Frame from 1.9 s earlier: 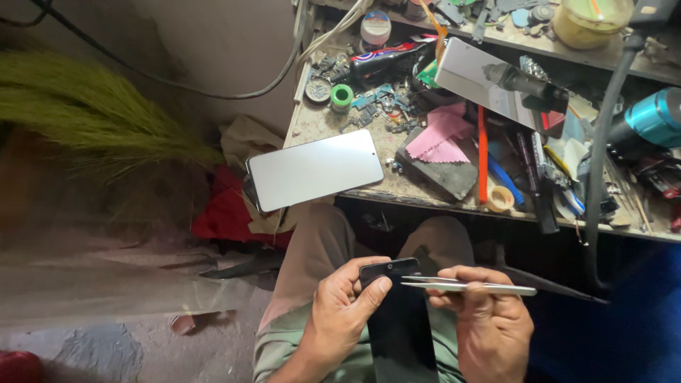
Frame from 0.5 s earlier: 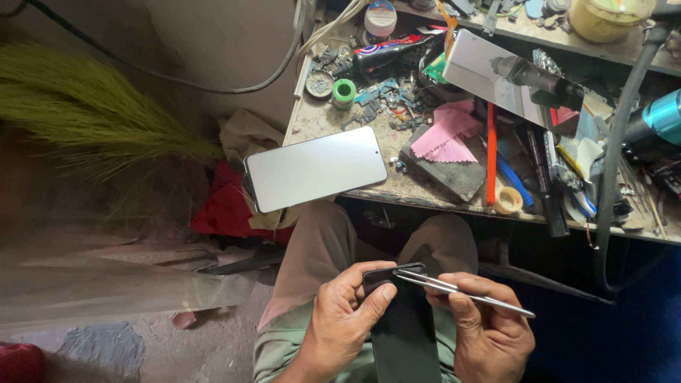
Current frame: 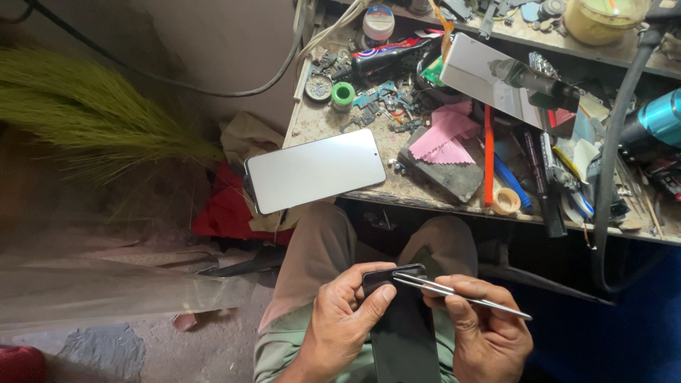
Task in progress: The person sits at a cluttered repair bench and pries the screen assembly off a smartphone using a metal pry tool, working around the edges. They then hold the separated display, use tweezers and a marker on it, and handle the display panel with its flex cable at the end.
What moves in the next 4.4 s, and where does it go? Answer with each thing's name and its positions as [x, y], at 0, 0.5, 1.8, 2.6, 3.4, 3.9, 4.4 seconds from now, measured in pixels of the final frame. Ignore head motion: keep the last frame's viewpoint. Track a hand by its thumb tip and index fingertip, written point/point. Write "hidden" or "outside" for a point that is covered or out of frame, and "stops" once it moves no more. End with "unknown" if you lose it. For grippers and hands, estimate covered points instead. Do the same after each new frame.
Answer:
black display panel with orange flex cable: [403, 330] [403, 330] [331, 217] [357, 155] [375, 141] stops
metal tweezers: [463, 296] [463, 297] [554, 260] [513, 220] [522, 219] [513, 205] [504, 188]
left hand: [390, 293]/[393, 271] [391, 293]/[394, 271] [343, 171]/[347, 140] [394, 115]/[397, 89] [396, 121]/[408, 77] [344, 265]/[360, 248] [345, 280]/[354, 269]
right hand: [452, 298]/[456, 283] [451, 299]/[457, 282] [568, 256]/[542, 231] [504, 237]/[521, 216] [509, 224]/[526, 204] [479, 191]/[490, 168] [539, 212]/[566, 200]

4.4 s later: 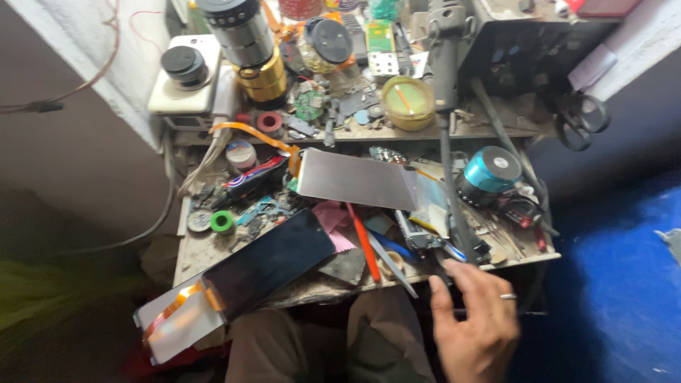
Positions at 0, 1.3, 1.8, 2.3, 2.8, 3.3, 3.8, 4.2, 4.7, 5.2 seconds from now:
black marker pen: hidden hidden hidden hidden hidden hidden [402, 278] [407, 267] [395, 254] [486, 279]
black marker cap: hidden hidden hidden hidden [313, 378] [173, 351] hidden hidden hidden hidden

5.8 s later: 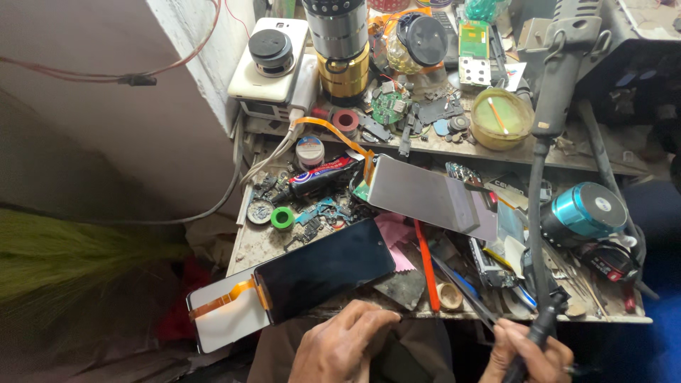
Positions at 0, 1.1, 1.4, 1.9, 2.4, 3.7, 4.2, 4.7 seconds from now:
metal tweezers: [468, 296] [340, 276] [344, 278] stops
black marker pen: [534, 340] [451, 315] [447, 307] [439, 302] [439, 298] [438, 293] [443, 292] [444, 290]
left hand: [364, 344]/[391, 318] [366, 263]/[348, 251] [369, 269]/[350, 259] stops
right hand: [503, 322]/[519, 328] [441, 316]/[460, 299] [433, 306]/[451, 290] [421, 297]/[440, 283] [415, 292]/[439, 279] [410, 280]/[428, 264] [413, 278]/[429, 262] [414, 276]/[430, 262]

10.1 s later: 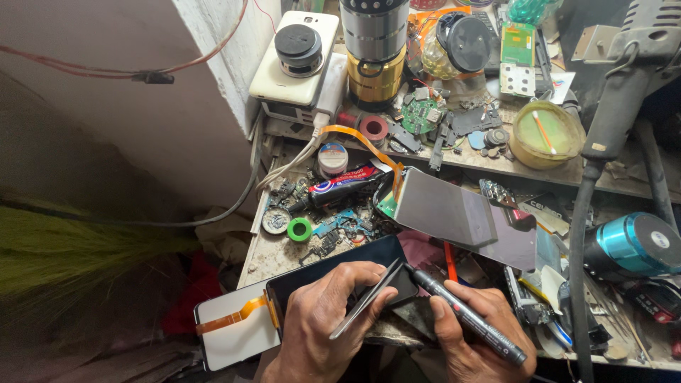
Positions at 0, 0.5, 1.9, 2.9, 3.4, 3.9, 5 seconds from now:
metal tweezers: hidden [366, 299] [367, 298] [364, 300] [365, 303] [362, 300] [345, 315]
black marker pen: [467, 314] [468, 314] [468, 314] [480, 321] [479, 320] [479, 320] [484, 339]
right hand: [435, 297]/[453, 281] [435, 298]/[453, 282] [435, 297]/[453, 281] [447, 302]/[463, 285] [447, 302]/[462, 286] [447, 300]/[465, 285] [461, 339]/[484, 315]

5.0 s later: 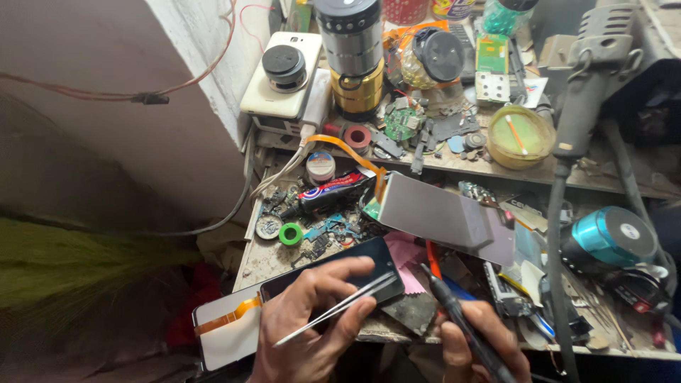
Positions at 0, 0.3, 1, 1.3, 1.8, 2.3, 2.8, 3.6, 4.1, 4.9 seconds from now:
black display panel with orange flex cable: [331, 278] [331, 278] [331, 278] [331, 278] [331, 278] [331, 278] [331, 278] [331, 278] [337, 277] [313, 317]
metal tweezers: [335, 309] [327, 284] [317, 330] [333, 337] [346, 368] outside [366, 301] [445, 372] [441, 290] hidden
black marker pen: [468, 330] [490, 360] outside outside outside outside [590, 280] [586, 310] stops
black marker cap: hidden hidden [343, 371] [356, 378] outside outside hidden hidden hidden hidden
left hand: [369, 305]/[351, 292] [331, 284]/[343, 286] [304, 320]/[332, 329] [321, 332]/[347, 324] [351, 369]/[361, 347] [367, 382]/[374, 362] [369, 332]/[369, 294] outside/[422, 336] [346, 328]/[335, 241] [335, 366]/[267, 285]
right hand: [448, 331]/[469, 307] [490, 372]/[478, 336] outside outside outside outside [576, 292]/[593, 271] [447, 372]/[432, 346] [437, 301]/[453, 292] [408, 286]/[417, 264]

